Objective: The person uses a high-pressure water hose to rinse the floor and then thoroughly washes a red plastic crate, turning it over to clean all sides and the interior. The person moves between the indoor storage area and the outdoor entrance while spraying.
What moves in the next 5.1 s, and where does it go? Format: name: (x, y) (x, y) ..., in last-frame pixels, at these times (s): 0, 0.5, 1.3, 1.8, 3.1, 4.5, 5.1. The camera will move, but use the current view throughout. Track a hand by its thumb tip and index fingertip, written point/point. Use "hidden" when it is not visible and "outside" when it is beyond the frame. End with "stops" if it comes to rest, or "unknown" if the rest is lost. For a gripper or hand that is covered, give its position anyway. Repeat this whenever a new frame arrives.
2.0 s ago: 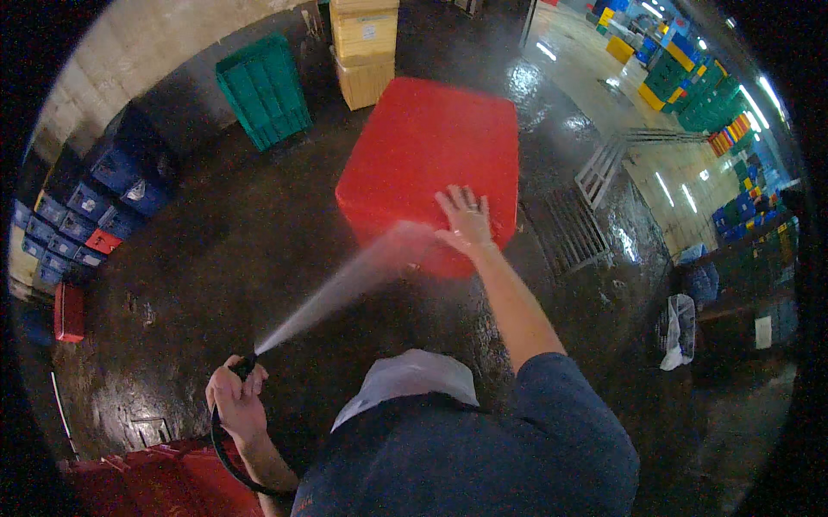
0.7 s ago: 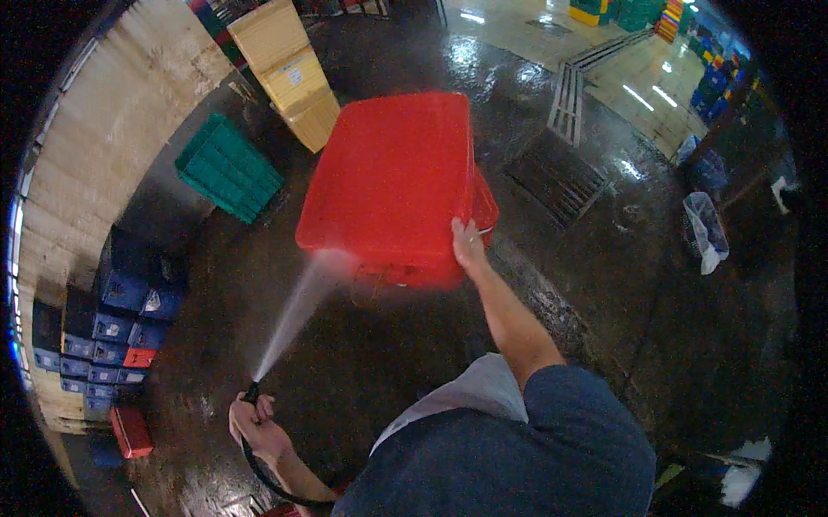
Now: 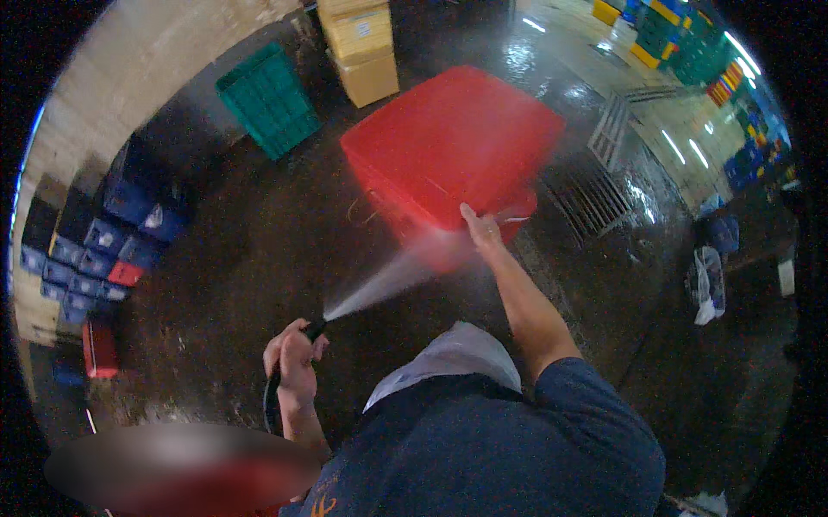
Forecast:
black water hose with spray nozzle: (312, 331) (289, 351) (307, 333) (327, 285) (292, 340) (338, 316) (327, 416)
red plastic crate with rope-hinged lid: (453, 153) (454, 154) (429, 151) (428, 159) (446, 168) (437, 151) hidden
left hand: (282, 333)/(301, 355) (257, 362)/(279, 372) (298, 315)/(296, 314) (321, 273)/(331, 290) (273, 344)/(296, 360) (332, 311)/(350, 323) (309, 408)/(337, 409)
right hand: (459, 210)/(481, 210) (464, 244)/(437, 190) (457, 153)/(464, 129) (503, 136)/(521, 121) (448, 201)/(441, 163) (396, 164)/(400, 141) (359, 350)/(346, 343)

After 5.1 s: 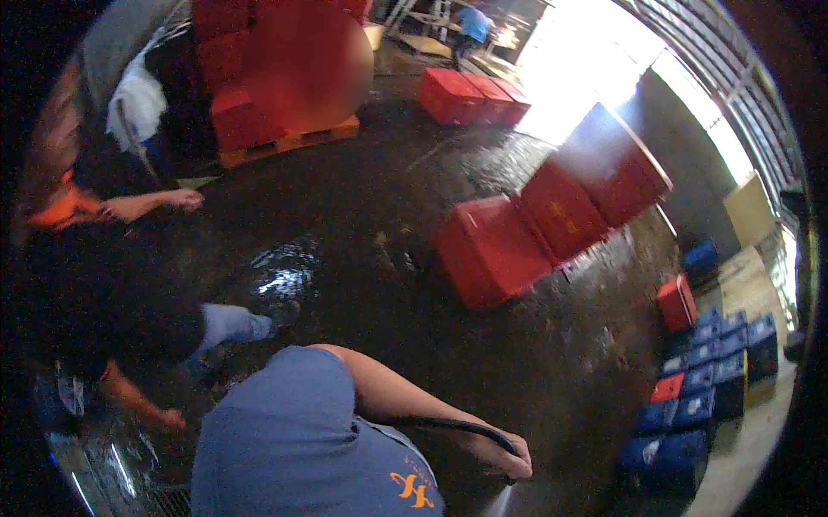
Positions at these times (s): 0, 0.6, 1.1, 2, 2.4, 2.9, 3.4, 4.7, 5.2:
black water hose with spray nozzle: (510, 463) (492, 485) outside (453, 453) (448, 471) outside outside outside outside
left hand: (529, 472)/(500, 467) (509, 499)/(481, 497) outside (467, 434)/(439, 439) (453, 466)/(447, 463) outside outside outside outside
right hand: (467, 468)/(479, 467) (458, 460)/(470, 457) (451, 489)/(462, 487) outside outside outside outside outside outside

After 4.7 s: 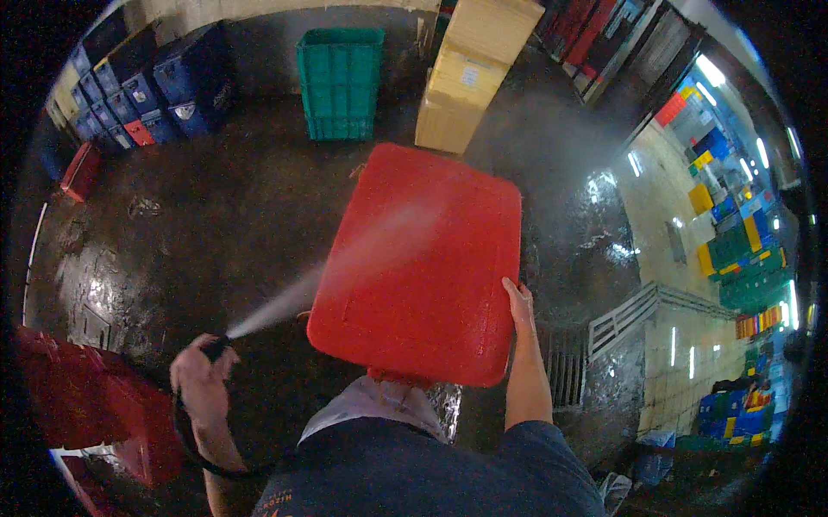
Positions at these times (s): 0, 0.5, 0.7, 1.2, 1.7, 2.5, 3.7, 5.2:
black water hose with spray nozzle: (215, 348) (186, 374) (183, 413) (172, 466) (185, 444) (190, 374) (239, 394) (202, 379)
red plastic crate with rope-hinged lid: (420, 265) (428, 270) (406, 273) (381, 262) (393, 273) (393, 272) (404, 263) (398, 266)
left hand: (193, 357)/(207, 345) (161, 378)/(178, 370) (163, 420)/(178, 422) (159, 474)/(172, 475) (167, 452)/(178, 447) (168, 392)/(182, 369) (211, 383)/(234, 384) (176, 373)/(193, 377)
right hand: (507, 278)/(508, 278) (532, 268)/(527, 263) (535, 234)/(512, 225) (244, 185)/(276, 171) (344, 341)/(370, 323) (386, 353)/(389, 338) (440, 355)/(446, 342) (392, 340)/(394, 337)

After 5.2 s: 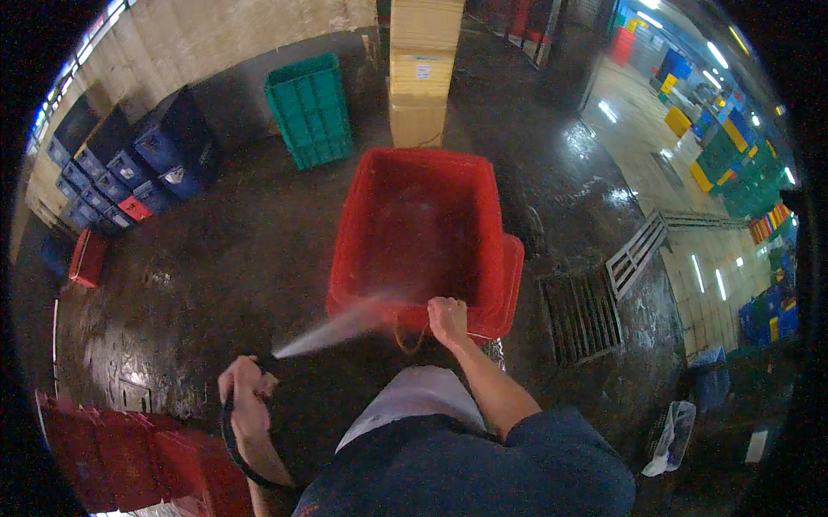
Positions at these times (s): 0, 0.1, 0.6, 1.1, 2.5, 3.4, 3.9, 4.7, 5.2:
black water hose with spray nozzle: (263, 362) (281, 373) (240, 414) (224, 399) (177, 329) (165, 327) (172, 315) (192, 315) (217, 344)
red plastic crate with rope-hinged lid: (418, 239) (419, 237) (418, 246) (421, 247) (440, 261) (444, 245) (424, 239) stops
left hand: (236, 359)/(252, 365) (253, 369)/(268, 375) (212, 416)/(235, 433) (214, 399)/(228, 397) (168, 327)/(182, 334) (157, 329)/(170, 333) (164, 310)/(175, 319) (189, 312)/(197, 320) (213, 344)/(221, 348)
right hand: (431, 307)/(433, 305) (437, 306)/(439, 304) (387, 313)/(388, 291) (329, 310)/(329, 295) (369, 338)/(374, 331) (347, 308)/(350, 306) (321, 284)/(322, 285) (313, 302)/(315, 300) (321, 334)/(321, 322)

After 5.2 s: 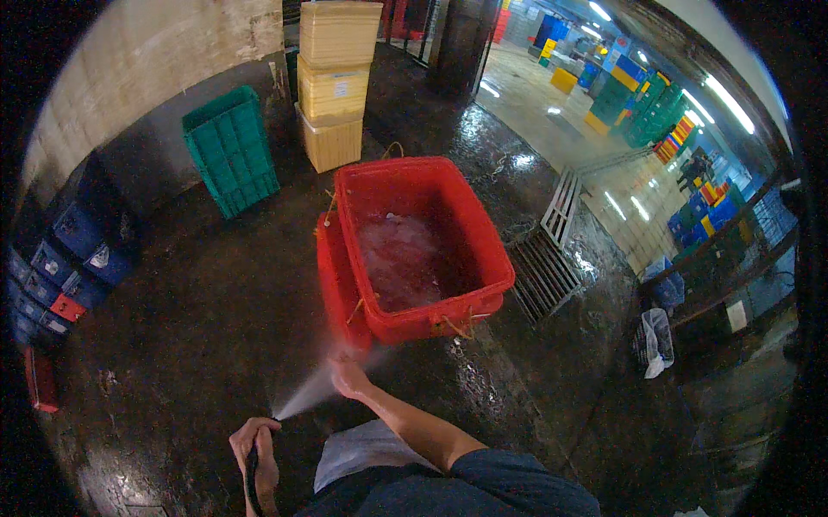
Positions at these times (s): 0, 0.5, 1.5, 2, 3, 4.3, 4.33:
black water hose with spray nozzle: (268, 425) (295, 436) (237, 340) (261, 359) (213, 409) (209, 456) (203, 450)
left hand: (265, 427)/(273, 427) (291, 439)/(300, 440) (256, 346)/(257, 338) (258, 322)/(265, 320) (226, 490)/(211, 430) outside/(194, 508) outside/(187, 503)
right hand: (334, 373)/(328, 362) (342, 373)/(338, 364) (230, 396)/(213, 373) (242, 400)/(253, 383) (231, 454)/(213, 446) (335, 330)/(331, 331) (338, 326)/(333, 328)

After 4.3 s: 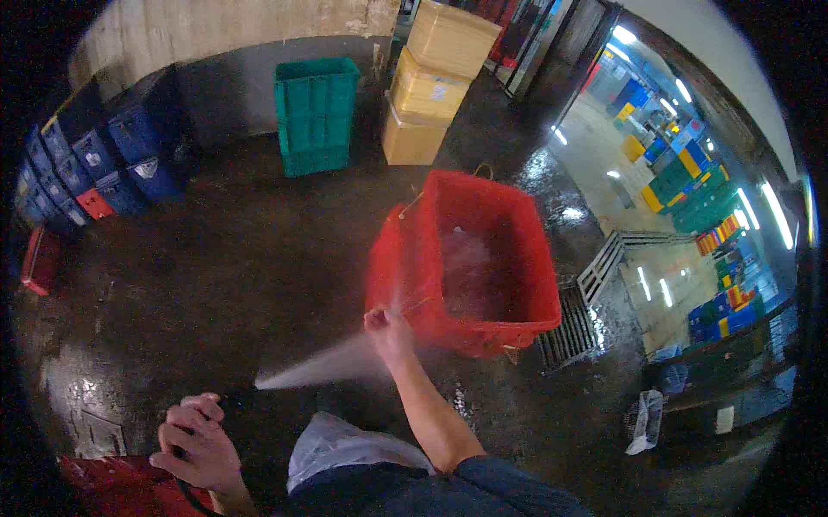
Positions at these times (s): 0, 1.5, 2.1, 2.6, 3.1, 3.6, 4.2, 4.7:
black water hose with spray nozzle: (237, 394) (350, 317) (344, 319) (289, 272) (342, 282) (358, 270) (257, 228) (320, 307)
left hand: (153, 460)/(196, 448) (210, 340)/(273, 356) (223, 343)/(282, 374) (154, 392)/(238, 382) (233, 318)/(283, 337) (271, 242)/(300, 272) (161, 282)/(201, 280) (207, 365)/(259, 370)
right hand: (386, 310)/(381, 310) (477, 311)/(475, 313) (464, 322)/(476, 313) (470, 320)/(487, 313) (451, 332)/(462, 325) (497, 330)/(496, 325) (504, 331)/(502, 332) (414, 319)/(417, 310)

